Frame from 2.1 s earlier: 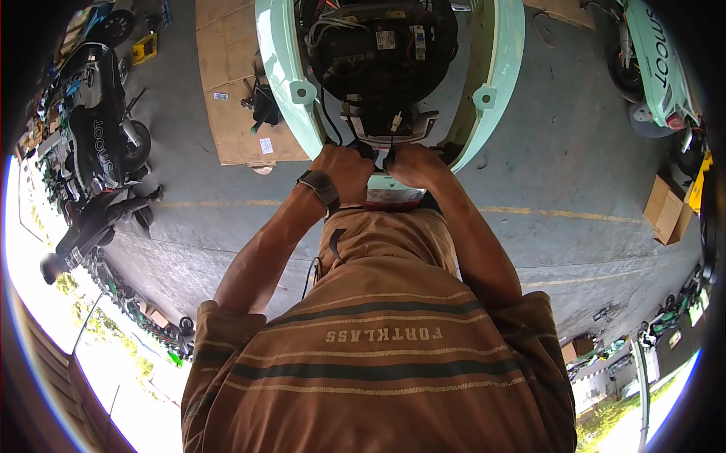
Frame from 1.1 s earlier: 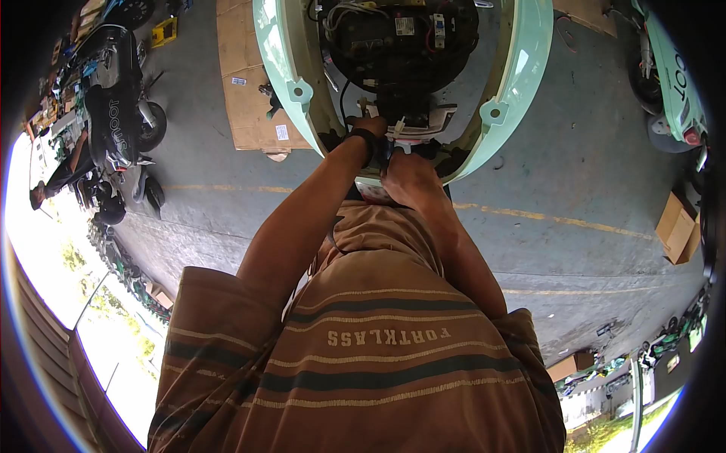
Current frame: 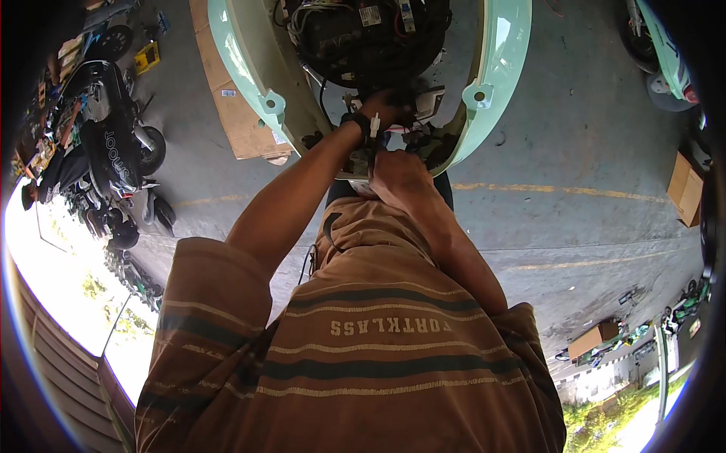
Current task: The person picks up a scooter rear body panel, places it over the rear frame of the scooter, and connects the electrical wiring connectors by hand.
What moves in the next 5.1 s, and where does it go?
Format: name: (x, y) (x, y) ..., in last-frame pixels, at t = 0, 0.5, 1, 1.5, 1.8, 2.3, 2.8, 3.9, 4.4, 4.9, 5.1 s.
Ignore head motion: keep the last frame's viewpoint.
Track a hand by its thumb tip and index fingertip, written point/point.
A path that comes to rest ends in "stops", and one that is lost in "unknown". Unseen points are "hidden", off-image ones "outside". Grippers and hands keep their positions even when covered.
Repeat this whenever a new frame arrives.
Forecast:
wiring harness with white connectors: (397, 104) (383, 111) (363, 95) (362, 96) (368, 82) (365, 79) (368, 97) (352, 93) (358, 41) (356, 99) hidden
left hand: (411, 109)/(405, 95) (391, 75)/(387, 67) (376, 60)/(375, 55) (372, 66)/(375, 60) (368, 57)/(373, 60) (362, 55)/(368, 60) (377, 66)/(386, 65) (363, 71)/(364, 64) (368, 19)/(373, 20) (365, 95)/(369, 84) (369, 116)/(370, 101)
right hand: (380, 174)/(383, 170) (374, 168)/(388, 172) (380, 167)/(390, 171) (379, 162)/(391, 168) (377, 159)/(389, 166) (377, 159)/(390, 167) (375, 160)/(389, 168) (375, 161)/(388, 167) (376, 162)/(387, 164) (390, 161)/(391, 149) (398, 159)/(401, 141)

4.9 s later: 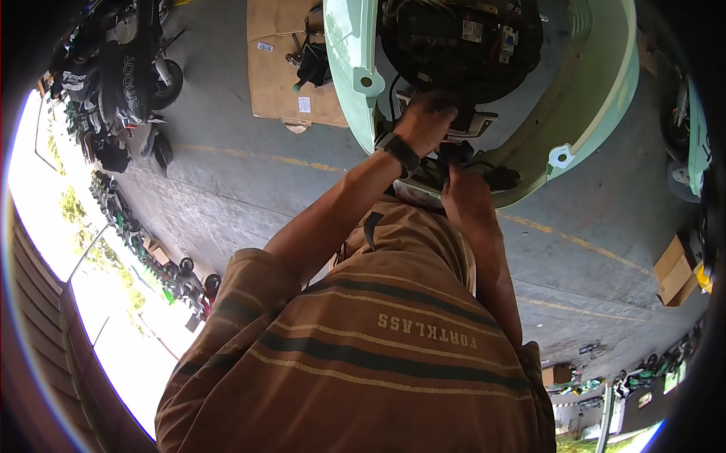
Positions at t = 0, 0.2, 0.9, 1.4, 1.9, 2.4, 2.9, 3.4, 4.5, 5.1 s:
wiring harness with white connectors: (440, 111) hidden hidden hidden (449, 124) (450, 130) (452, 127) (449, 130) (452, 130) (437, 130)
left hand: (453, 111)/(456, 100) (446, 132)/(448, 116) (440, 117)/(440, 106) (452, 120)/(445, 120) (455, 117)/(451, 122) (451, 113)/(452, 123) (454, 120)/(444, 116) (454, 121)/(449, 109) (459, 130)/(455, 121) (424, 106)/(418, 100)
right hand: (450, 181)/(453, 169) (458, 181)/(463, 165) (464, 158)/(468, 153) (478, 161)/(482, 146) (465, 149)/(462, 149) (462, 156)/(460, 163) (464, 155)/(463, 166) (461, 158)/(459, 169) (462, 156)/(459, 170) (462, 165)/(462, 156)

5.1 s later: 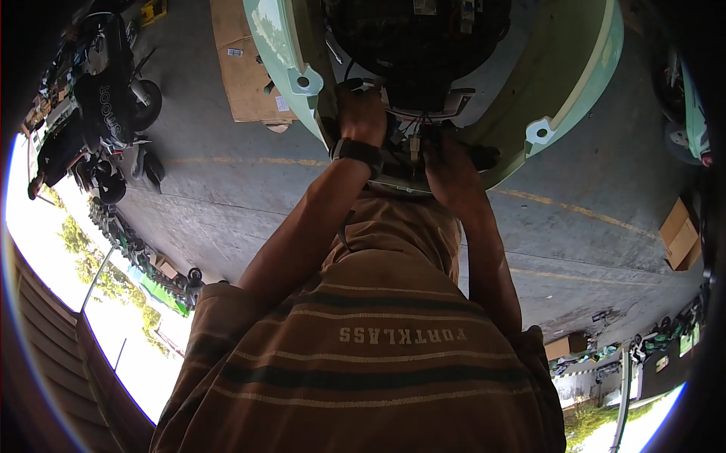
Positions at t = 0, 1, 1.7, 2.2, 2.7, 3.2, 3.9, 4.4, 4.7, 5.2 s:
wiring harness with white connectors: (399, 117) (386, 118) (392, 120) (395, 127) (403, 133) (402, 130) (405, 134) stops
left hand: (380, 94)/(375, 88) (391, 124)/(384, 121) (403, 125)/(405, 133) (405, 135)/(406, 132) (410, 140)/(404, 126) (408, 134)/(403, 127) (408, 140)/(405, 133) (392, 126)/(399, 122) (382, 106)/(398, 119) (386, 109)/(405, 120)
right hand: (428, 154)/(428, 143) (435, 143)/(443, 128) (435, 134)/(429, 124) (438, 129)/(426, 120) (424, 120)/(418, 120) (451, 111)/(423, 114) (454, 115)/(423, 116) (420, 131)/(415, 126) (398, 151)/(405, 129) (406, 155)/(407, 131)

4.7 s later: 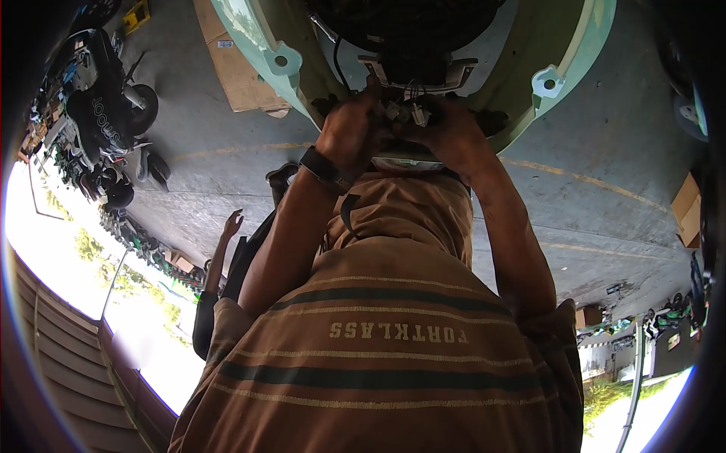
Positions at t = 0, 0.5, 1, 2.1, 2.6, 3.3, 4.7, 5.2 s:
wiring harness with white connectors: (403, 112) (409, 113) (409, 111) (404, 111) (405, 109) (401, 105) (398, 102) (393, 98)
left hand: (375, 83)/(395, 96) (380, 86)/(403, 96) (378, 85)/(401, 97) (376, 89)/(388, 103) (376, 90)/(386, 100) (408, 118)/(405, 107) (402, 118)/(398, 105) (400, 118)/(401, 103)
right hand: (397, 131)/(404, 106) (406, 135)/(406, 108) (410, 132)/(408, 110) (419, 120)/(417, 99) (420, 122)/(419, 98) (433, 115)/(425, 96) (449, 109)/(436, 92) (427, 106)/(422, 89)

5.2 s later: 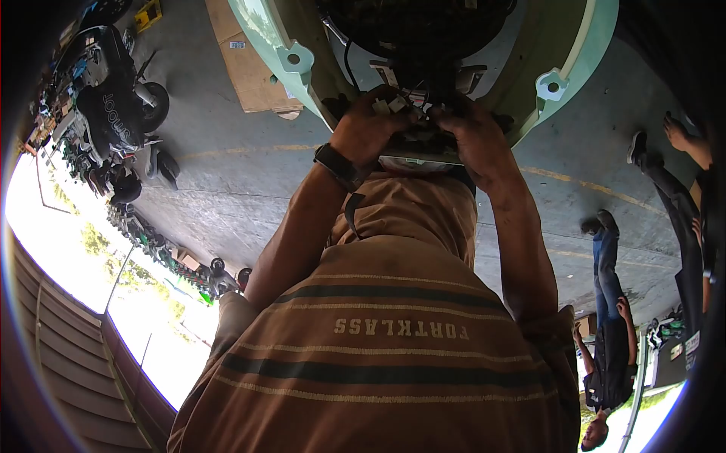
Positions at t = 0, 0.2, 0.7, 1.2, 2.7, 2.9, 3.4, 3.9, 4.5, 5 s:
wiring harness with white connectors: (404, 104) (403, 103) (413, 116) (415, 118) (430, 111) (432, 110) (427, 112) (424, 114) stops
left hand: (411, 125)/(412, 110) (409, 123)/(413, 110) (421, 132)/(414, 98) (418, 132)/(400, 93) (425, 128)/(425, 113) (426, 128)/(426, 112) (426, 129)/(425, 113) (424, 129)/(418, 109) (423, 131)/(420, 115) (423, 134)/(419, 118)
right hand: (436, 114)/(432, 97) (438, 108)/(431, 93) (431, 105)/(428, 98) (437, 109)/(430, 101) (447, 102)/(448, 87) (446, 102)/(450, 87) (442, 105)/(442, 89) (438, 108)/(438, 105) (451, 103)/(441, 104) (437, 107)/(442, 104)

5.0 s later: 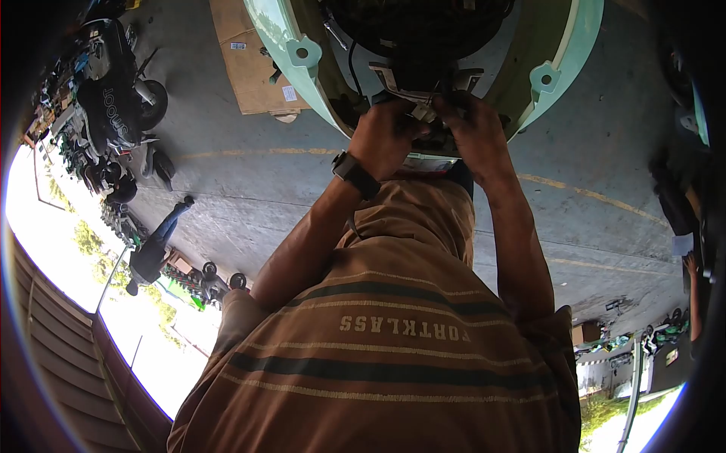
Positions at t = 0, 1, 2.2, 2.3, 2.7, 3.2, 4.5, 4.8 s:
left hand: (422, 128)/(418, 113) (417, 112)/(405, 88) (421, 122)/(407, 94) (421, 122)/(407, 94) (424, 120)/(411, 92) (409, 93)/(396, 83) (413, 110)/(413, 106) (413, 104)/(408, 96)
right hand: (437, 99)/(441, 100) (462, 93)/(440, 97) (466, 95)/(446, 95) (467, 94)/(445, 94) (467, 97)/(445, 99) (463, 110)/(461, 88) (453, 77)/(467, 68) (454, 97)/(463, 95)

